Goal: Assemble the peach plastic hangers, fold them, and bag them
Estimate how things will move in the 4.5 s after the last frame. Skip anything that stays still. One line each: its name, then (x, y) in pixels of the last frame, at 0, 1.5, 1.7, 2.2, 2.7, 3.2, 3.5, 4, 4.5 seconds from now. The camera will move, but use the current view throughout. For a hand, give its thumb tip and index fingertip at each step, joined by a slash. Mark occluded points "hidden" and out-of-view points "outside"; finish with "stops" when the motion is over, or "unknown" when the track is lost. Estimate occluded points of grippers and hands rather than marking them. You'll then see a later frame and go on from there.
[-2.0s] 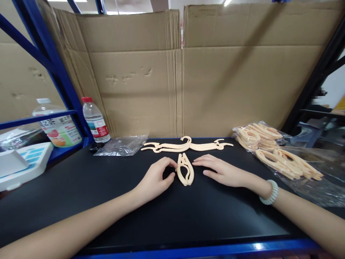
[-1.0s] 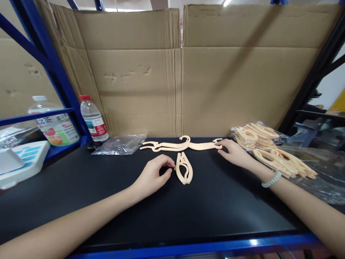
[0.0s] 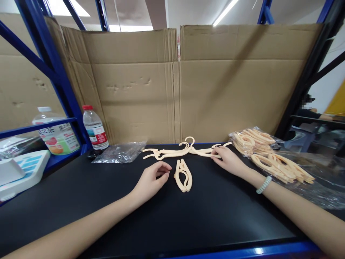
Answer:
peach plastic folding hanger: (190, 150) (187, 155) (187, 155) (186, 154) (188, 170) (185, 180) (185, 177) (187, 172) (186, 176)
left hand: (169, 174)/(171, 171) (170, 166)/(171, 162) (169, 166)/(170, 162) (169, 166)/(168, 162) (170, 163)/(167, 159) (176, 166)/(176, 163) (177, 168)/(174, 158) (182, 178)/(183, 164) (184, 180)/(185, 165)
right hand: (213, 156)/(213, 159) (215, 150)/(213, 151) (215, 151)/(212, 151) (214, 153)/(212, 149) (213, 152)/(213, 147) (196, 178)/(191, 176) (196, 179)/(185, 172) (196, 183)/(183, 168) (198, 182)/(192, 179)

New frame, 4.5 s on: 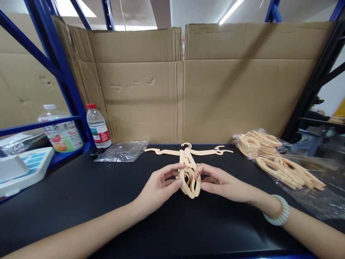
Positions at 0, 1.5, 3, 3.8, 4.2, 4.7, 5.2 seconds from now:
peach plastic folding hanger: (190, 178) (199, 172) stops
peach plastic folding hanger: (188, 151) (188, 151) (188, 151) (188, 151) (188, 151) (188, 151) (195, 152)
left hand: (186, 181)/(188, 166) (185, 210)/(194, 186) (183, 206)/(193, 185) (178, 185)/(182, 183) (178, 184)/(183, 178) (175, 181)/(181, 175) (173, 179)/(179, 172)
right hand: (202, 185)/(195, 181) (205, 187)/(199, 174) (207, 186)/(204, 175) (207, 183)/(205, 174) (211, 167)/(207, 165) (212, 161)/(207, 151) (216, 158)/(216, 160)

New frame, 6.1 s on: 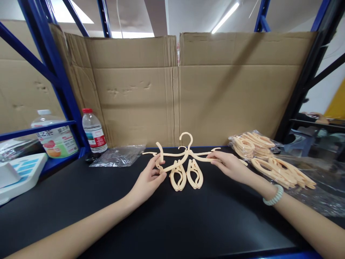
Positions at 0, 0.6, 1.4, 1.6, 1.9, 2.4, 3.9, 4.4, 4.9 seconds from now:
peach plastic folding hanger: (188, 153) (186, 153) (185, 153) (188, 158) (190, 180) (185, 185) (184, 186) (214, 171) (206, 173)
left hand: (167, 172)/(161, 155) (168, 170)/(168, 164) (167, 169)/(167, 163) (166, 168)/(165, 162) (170, 169)/(169, 162) (175, 171)/(174, 166) (178, 178)/(179, 170) (179, 199)/(189, 187) (182, 210)/(192, 186)
right hand: (212, 161)/(208, 161) (215, 156)/(213, 155) (212, 160)/(209, 152) (212, 158)/(209, 152) (211, 158)/(213, 152) (199, 184)/(190, 180) (199, 197)/(185, 181) (210, 167)/(211, 168) (206, 182)/(201, 173)

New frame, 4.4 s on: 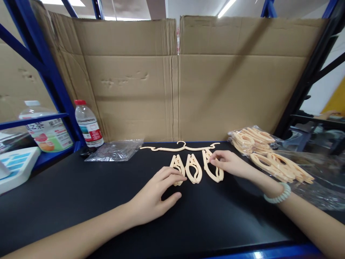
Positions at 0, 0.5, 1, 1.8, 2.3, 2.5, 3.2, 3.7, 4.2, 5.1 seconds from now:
peach plastic folding hanger: (177, 169) (171, 170) stops
peach plastic folding hanger: (194, 169) (188, 170) (186, 168) stops
peach plastic folding hanger: (213, 166) (205, 168) (202, 167) stops
peach plastic folding hanger: (183, 147) (183, 147) (183, 147) (183, 147) (190, 149) (191, 144) (195, 135) (184, 146) (185, 148) (182, 149)
left hand: (178, 194)/(188, 182) (181, 204)/(191, 181) (180, 200)/(189, 177) (169, 169)/(172, 160) (167, 168)/(169, 161) (166, 167)/(168, 160) (158, 160)/(153, 150) (166, 165)/(167, 156) (164, 161)/(164, 157) (160, 157)/(160, 154)
right hand: (210, 162)/(210, 163) (205, 177)/(200, 168) (203, 171)/(198, 165) (210, 155)/(206, 149) (212, 154)/(212, 156) (213, 151)/(213, 154) (218, 147)/(217, 148) (212, 154)/(205, 153) (217, 148)/(213, 147) (212, 151)/(207, 146)

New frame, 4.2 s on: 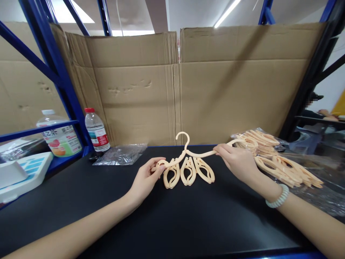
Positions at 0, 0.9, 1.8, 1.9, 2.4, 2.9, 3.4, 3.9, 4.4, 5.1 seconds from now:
peach plastic folding hanger: (185, 152) (183, 153) (189, 187) (188, 186) (185, 189) (186, 189) (187, 185) (184, 188) (193, 178) (221, 166)
left hand: (167, 165)/(167, 160) (164, 161)/(163, 157) (175, 172)/(173, 159) (176, 172)/(174, 159) (179, 174)/(176, 160) (181, 178)/(180, 166) (180, 175)/(178, 170) (180, 175)/(177, 171) (178, 181)/(182, 167) (173, 183)/(182, 173)
right hand: (220, 152)/(216, 151) (214, 154)/(209, 149) (206, 165)/(210, 163) (205, 170)/(205, 169) (202, 189)/(187, 182) (201, 194)/(185, 180) (202, 195)/(185, 178) (204, 198)/(186, 181) (205, 180)/(191, 168) (216, 161)/(217, 162)

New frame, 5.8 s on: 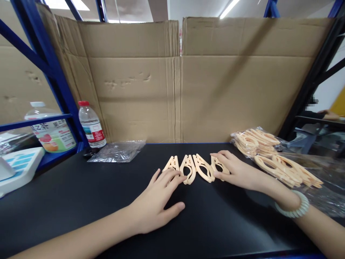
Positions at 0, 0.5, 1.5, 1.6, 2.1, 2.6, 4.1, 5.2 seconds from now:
peach plastic folding hanger: (171, 170) (169, 168) (167, 150) stops
peach plastic folding hanger: (188, 170) (185, 167) (180, 150) stops
peach plastic folding hanger: (204, 168) (200, 166) (192, 148) stops
peach plastic folding hanger: (220, 167) (217, 164) (205, 148) (204, 148) (204, 148) (204, 148) (204, 148) (207, 148)
clear plastic bag: (118, 152) (118, 152) (118, 152) (118, 152) (115, 152) (194, 164) (186, 183) (191, 183)
left hand: (181, 204)/(190, 179) (186, 210)/(190, 179) (166, 164)/(171, 155) (157, 162)/(164, 156) (134, 154)/(137, 150) (174, 192)/(183, 190) (179, 198)/(189, 178) (178, 204)/(191, 197)
right hand: (214, 174)/(211, 157) (201, 200)/(191, 172) (190, 162)/(188, 152) (193, 164)/(191, 156) (196, 164)/(195, 163) (217, 141)/(213, 140) (191, 206)/(177, 173) (217, 157)/(201, 153)

